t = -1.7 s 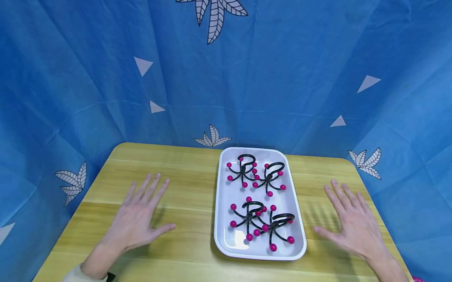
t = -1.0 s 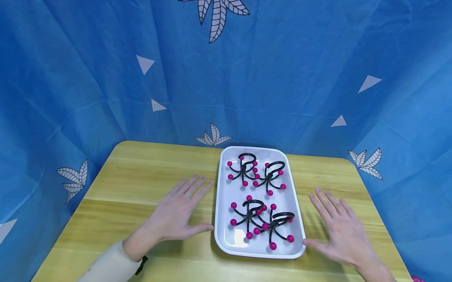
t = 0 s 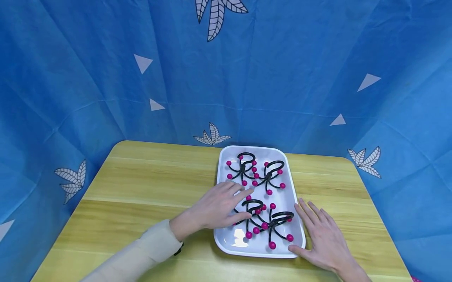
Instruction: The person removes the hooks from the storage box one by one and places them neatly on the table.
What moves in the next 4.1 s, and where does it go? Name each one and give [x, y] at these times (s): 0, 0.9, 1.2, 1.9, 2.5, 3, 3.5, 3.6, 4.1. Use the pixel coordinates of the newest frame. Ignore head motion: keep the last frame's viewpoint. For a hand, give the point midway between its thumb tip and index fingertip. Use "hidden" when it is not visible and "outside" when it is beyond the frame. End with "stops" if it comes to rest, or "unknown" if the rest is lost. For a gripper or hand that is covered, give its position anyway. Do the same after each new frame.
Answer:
black multi-prong hook with pink ball tips: [249, 215] [248, 215] [249, 214] [243, 210] [235, 196] [217, 186] [203, 180] [200, 178] [196, 169]
left hand: [254, 201] [256, 201] [253, 201] [249, 197] [240, 182] [221, 170] [206, 164] [203, 162] [198, 155]

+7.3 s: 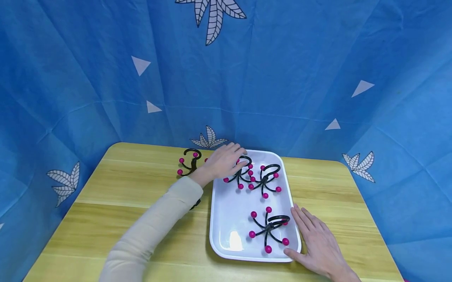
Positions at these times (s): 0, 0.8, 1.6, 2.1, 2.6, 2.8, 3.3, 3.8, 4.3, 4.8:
black multi-prong hook with pink ball tips: [239, 172] [238, 172] [234, 173] [234, 172] [230, 172] [226, 174] [204, 175] [181, 172] [163, 172] [155, 171]
left hand: [248, 158] [246, 159] [241, 159] [239, 156] [233, 157] [229, 159] [205, 158] [182, 156] [162, 155] [153, 154]

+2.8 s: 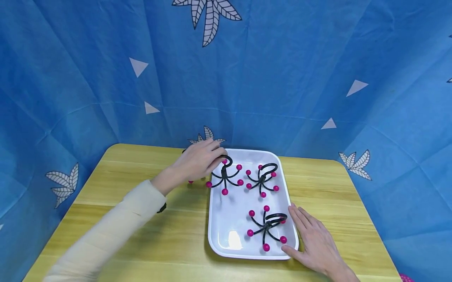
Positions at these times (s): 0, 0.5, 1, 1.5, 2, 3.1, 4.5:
black multi-prong hook with pink ball tips: [224, 173] [202, 174] [179, 171] [161, 172] [154, 171] [155, 164] [154, 165]
left hand: [226, 158] [203, 157] [180, 156] [160, 155] [151, 154] [154, 150] [182, 154]

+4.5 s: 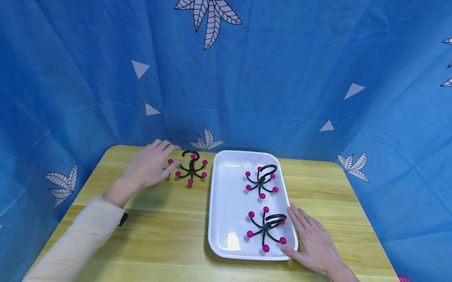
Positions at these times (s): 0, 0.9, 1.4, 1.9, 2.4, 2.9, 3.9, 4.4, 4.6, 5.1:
black multi-prong hook with pink ball tips: [266, 228] [266, 228] [266, 228] [266, 228] [266, 228] [265, 228] [263, 224] [254, 219] [247, 215] [234, 204]
left hand: [183, 155] [237, 188] [258, 210] [271, 219] [280, 220] [281, 217] [273, 213] [263, 205] [257, 201] [239, 189]

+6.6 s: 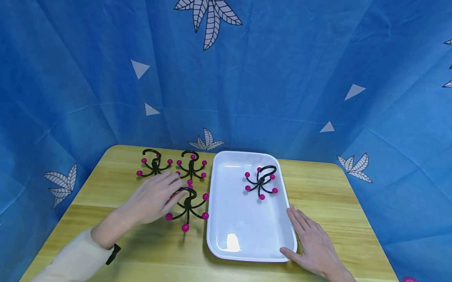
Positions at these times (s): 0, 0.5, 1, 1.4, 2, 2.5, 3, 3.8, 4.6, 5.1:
left hand: [189, 190] [186, 194] [187, 195] [188, 196] [190, 195] [210, 195] [232, 194] [267, 180] [273, 162] [274, 164]

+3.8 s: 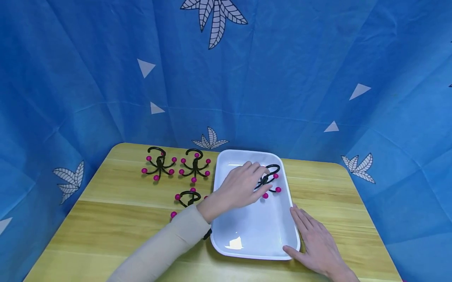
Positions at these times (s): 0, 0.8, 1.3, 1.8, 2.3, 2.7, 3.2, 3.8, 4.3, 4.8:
black multi-prong hook with pink ball tips: [265, 180] [265, 180] [264, 180] [264, 179] [265, 179] [266, 181] [269, 186] [267, 193] [260, 191] [251, 188]
left hand: [270, 179] [276, 161] [277, 163] [274, 164] [274, 164] [275, 165] [280, 170] [278, 177] [270, 175] [259, 171]

